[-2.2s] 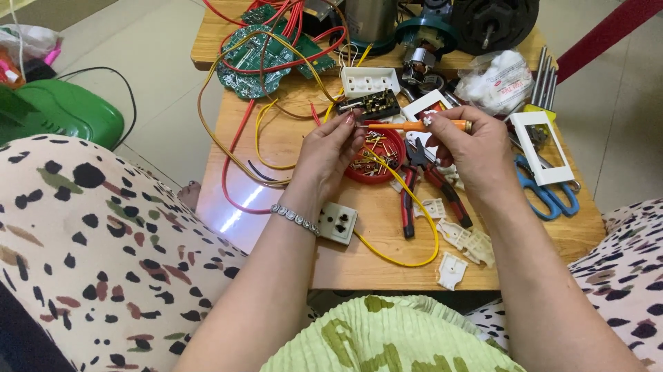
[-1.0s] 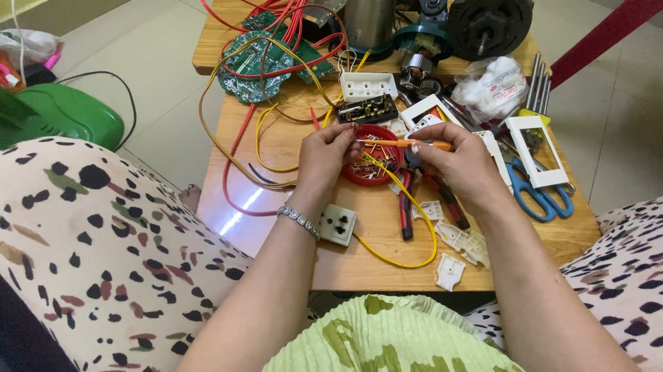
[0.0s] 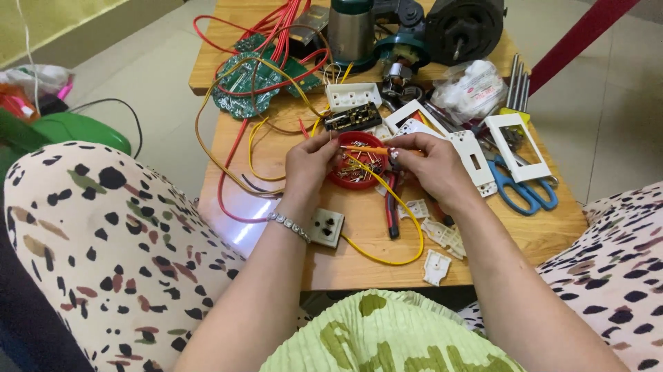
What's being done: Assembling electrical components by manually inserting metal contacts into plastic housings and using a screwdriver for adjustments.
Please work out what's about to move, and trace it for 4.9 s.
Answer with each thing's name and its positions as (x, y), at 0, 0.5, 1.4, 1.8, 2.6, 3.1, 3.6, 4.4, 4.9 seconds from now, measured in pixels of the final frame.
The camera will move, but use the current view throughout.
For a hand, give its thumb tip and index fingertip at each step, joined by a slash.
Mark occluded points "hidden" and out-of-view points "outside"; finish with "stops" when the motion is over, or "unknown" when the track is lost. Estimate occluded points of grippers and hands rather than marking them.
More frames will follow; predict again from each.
orange screwdriver: (377, 151) (381, 167) (403, 169) (420, 167) stops
yellow wire: (422, 248) (422, 248) (422, 248) (418, 265) (413, 262) (412, 266) stops
small metal contact pin: (336, 141) (337, 151) (333, 148) (329, 148) (339, 142) (347, 144) (346, 145) (350, 142) (353, 137)
left hand: (336, 141)/(332, 134) (339, 153)/(335, 145) (333, 151)/(327, 147) (325, 149)/(321, 151) (331, 138)/(339, 143) (341, 141)/(347, 148) (341, 137)/(346, 147) (348, 138)/(345, 144) (351, 135)/(351, 140)
right hand: (394, 156)/(389, 146) (395, 179)/(388, 161) (403, 181)/(411, 164) (366, 190)/(370, 180) (379, 167)/(379, 166) (372, 167)/(376, 168) stops

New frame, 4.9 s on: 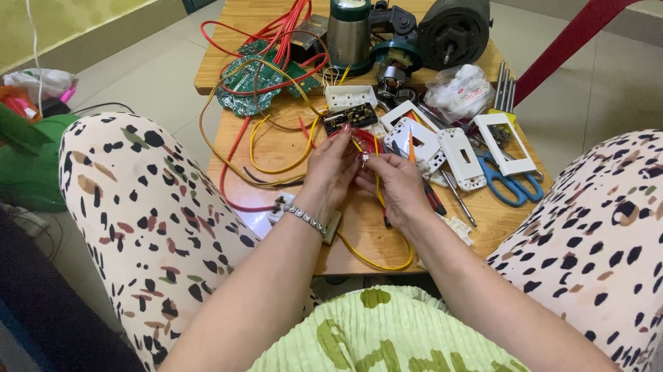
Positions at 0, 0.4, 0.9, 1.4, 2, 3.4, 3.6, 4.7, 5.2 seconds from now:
orange screwdriver: (411, 147) (411, 147) (411, 147) (411, 147) (410, 149) (397, 141) (397, 140) (401, 144) (403, 146)
left hand: (347, 126)/(348, 133) (347, 124)/(355, 128) (348, 129)/(354, 131) (351, 134)/(352, 136) (342, 137)/(342, 139) (345, 140)/(345, 141) (345, 139)/(344, 140) (350, 140)/(349, 140) (349, 142)/(347, 142)
right hand: (365, 157)/(368, 159) (367, 156)/(369, 156) (371, 153)/(375, 151) (371, 156)/(372, 154) (388, 159)/(414, 145) (423, 138)/(418, 137) (425, 137)/(419, 136) (424, 139)/(420, 140) (412, 156)/(419, 147)

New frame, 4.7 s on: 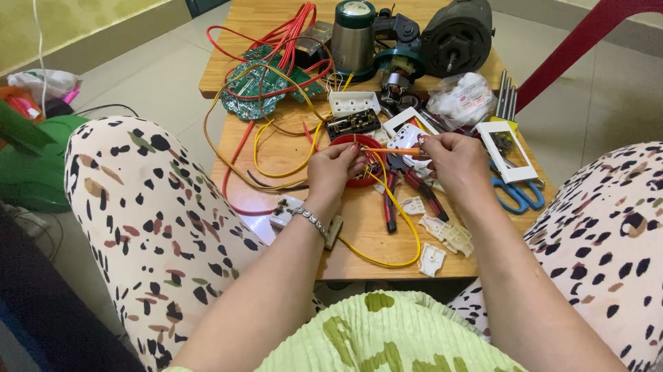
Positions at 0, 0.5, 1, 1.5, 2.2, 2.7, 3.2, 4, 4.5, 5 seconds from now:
right hand: (427, 146)/(423, 147) (414, 162)/(422, 154) (416, 153)/(422, 154) (422, 153)/(424, 153) (422, 156)/(426, 154) (422, 158)/(425, 153) (418, 159)/(426, 156) (425, 150)/(425, 167) (424, 154)/(424, 170) (423, 153)/(423, 165)

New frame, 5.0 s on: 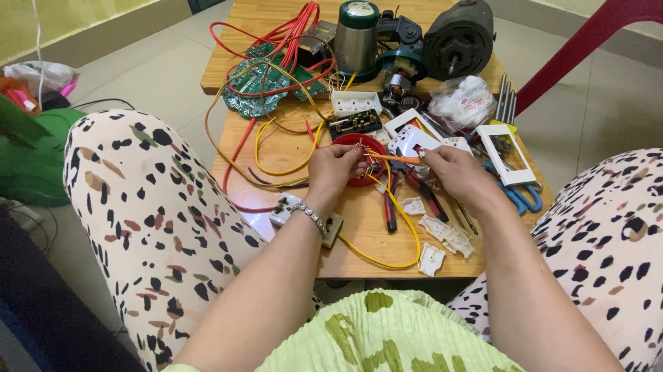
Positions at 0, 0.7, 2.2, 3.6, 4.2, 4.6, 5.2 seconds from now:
orange screwdriver: (406, 159) (404, 159) (404, 158) (410, 155) (418, 140) (405, 151) (401, 138)
small metal contact pin: (362, 146) (361, 146) (362, 147) (366, 144) (354, 137) (350, 135) (358, 127)
left hand: (355, 150)/(354, 149) (355, 150)/(353, 149) (357, 150)/(355, 150) (360, 146)/(359, 146) (356, 140)/(353, 143) (351, 137)/(352, 140) (357, 129)/(362, 140)
right hand: (424, 154)/(423, 166) (419, 161)/(419, 161) (423, 160)/(420, 163) (427, 149)/(423, 157) (431, 148)/(427, 149) (418, 158)/(420, 149) (389, 161)/(387, 154)

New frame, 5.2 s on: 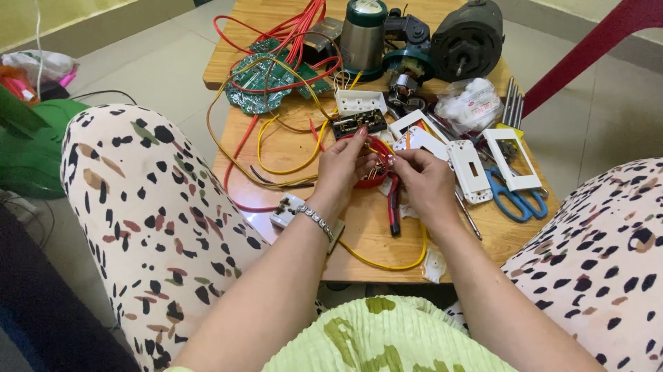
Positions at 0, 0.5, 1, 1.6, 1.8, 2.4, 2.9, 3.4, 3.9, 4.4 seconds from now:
left hand: (363, 131)/(367, 142) (359, 132)/(365, 140) (344, 154)/(346, 151) (365, 167)/(364, 163) (370, 167)/(364, 161) (383, 185)/(366, 171) (377, 191)/(362, 174) (370, 184)/(362, 178) (371, 188)/(362, 179) (369, 190)/(361, 181)
right hand: (395, 164)/(393, 157) (393, 165)/(392, 161) (406, 164)/(409, 160) stops

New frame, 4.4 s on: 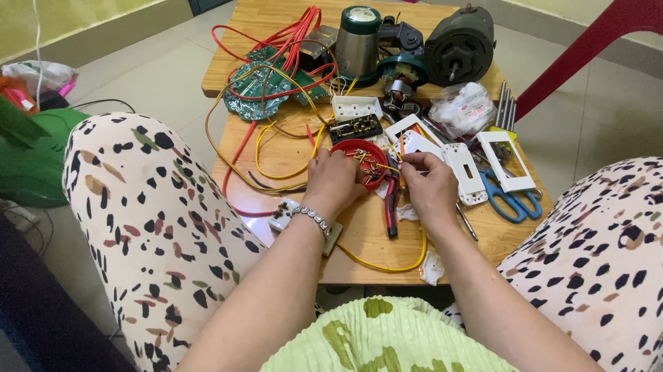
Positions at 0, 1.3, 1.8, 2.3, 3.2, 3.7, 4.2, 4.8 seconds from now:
small metal contact pin: hidden hidden (358, 169) (362, 132) (367, 139) (369, 142) (370, 143) (372, 147)
left hand: (365, 193)/(357, 185) (358, 177)/(357, 173) (356, 181)/(354, 178) (356, 133)/(356, 132) (359, 137)/(358, 138) (363, 138)/(361, 144) (364, 138)/(362, 143) (368, 139)/(366, 142)

